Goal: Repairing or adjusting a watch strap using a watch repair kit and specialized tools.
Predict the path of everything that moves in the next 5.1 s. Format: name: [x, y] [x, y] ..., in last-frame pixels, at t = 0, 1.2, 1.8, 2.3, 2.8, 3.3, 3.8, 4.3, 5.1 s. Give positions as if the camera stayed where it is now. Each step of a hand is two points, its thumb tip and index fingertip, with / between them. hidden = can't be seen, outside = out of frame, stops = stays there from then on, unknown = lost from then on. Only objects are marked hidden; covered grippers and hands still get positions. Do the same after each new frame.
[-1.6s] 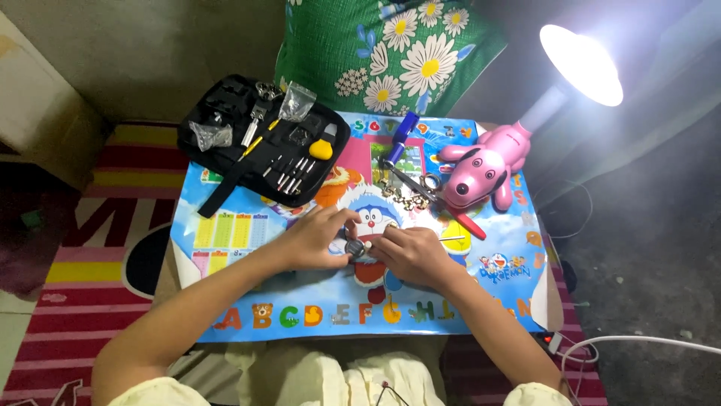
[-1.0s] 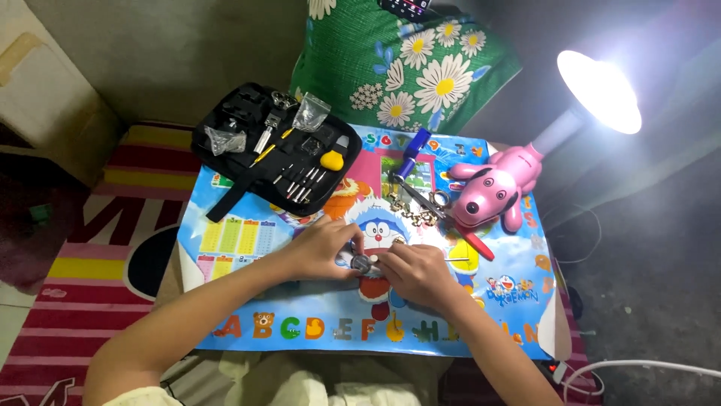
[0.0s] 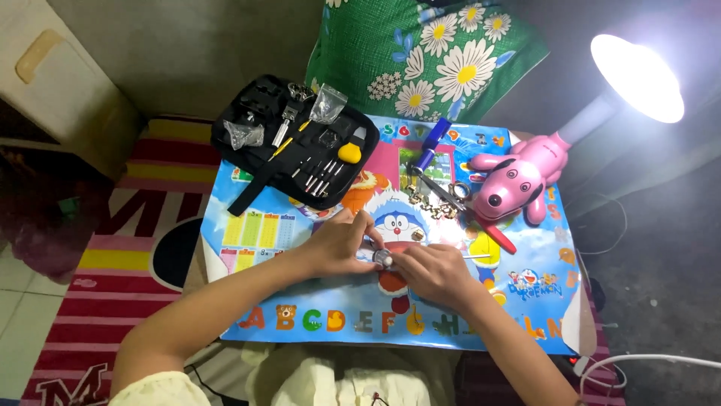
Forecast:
thin white-tipped swab tool: [391, 261] [389, 258] [390, 252] [397, 246] [398, 245] [391, 252] [389, 251] [391, 252] [395, 250]
left hand: [381, 263]/[370, 233] [380, 269]/[374, 248] [378, 265]/[369, 252] [380, 264]/[359, 256] [381, 263]/[360, 256] [377, 262]/[366, 255] [379, 258]/[383, 238] [376, 253]/[382, 244] [374, 262]/[384, 225]

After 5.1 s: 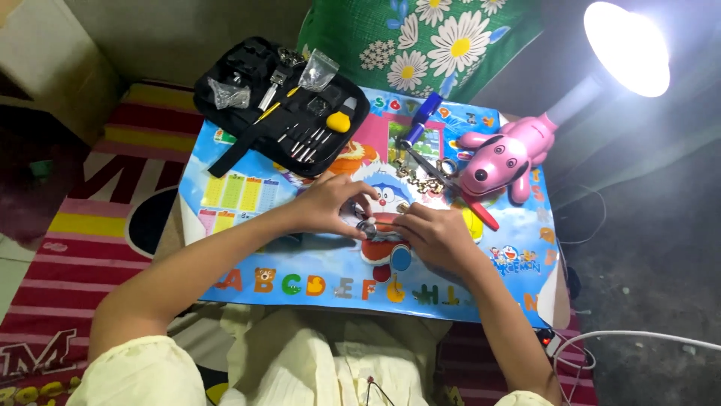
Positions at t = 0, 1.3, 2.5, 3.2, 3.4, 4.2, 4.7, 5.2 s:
left hand: [365, 237]/[376, 201] [369, 237]/[369, 207] [369, 236]/[369, 209] [366, 235]/[376, 210] [367, 240]/[376, 210] [365, 242]/[375, 213] [367, 241]/[374, 215] [367, 258]/[385, 204]

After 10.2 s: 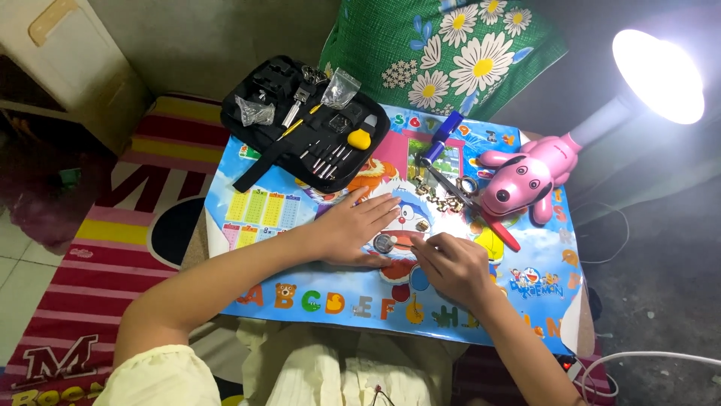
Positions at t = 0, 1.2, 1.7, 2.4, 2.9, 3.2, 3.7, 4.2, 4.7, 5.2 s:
left hand: [388, 266]/[399, 213] [389, 258]/[385, 230] [378, 250]/[386, 231] [378, 254]/[385, 235] [377, 253]/[384, 234] [378, 253]/[385, 234] [380, 254]/[386, 234] stops
right hand: [412, 245]/[423, 250] [416, 246]/[415, 242] [416, 243]/[413, 238] [418, 247]/[413, 241] [416, 247]/[411, 242] [417, 244]/[413, 238] [416, 249]/[409, 244] [425, 242]/[421, 237] [417, 244]/[415, 239] [416, 246]/[412, 241]

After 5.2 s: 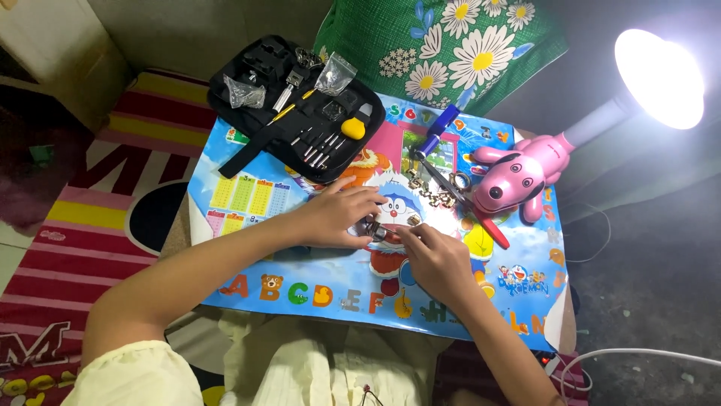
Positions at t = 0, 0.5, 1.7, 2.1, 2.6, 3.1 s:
right hand: [406, 237]/[401, 231] [406, 234]/[400, 230] [405, 235]/[399, 230] [410, 230]/[406, 223] [405, 233]/[409, 214] [408, 231]/[413, 214]

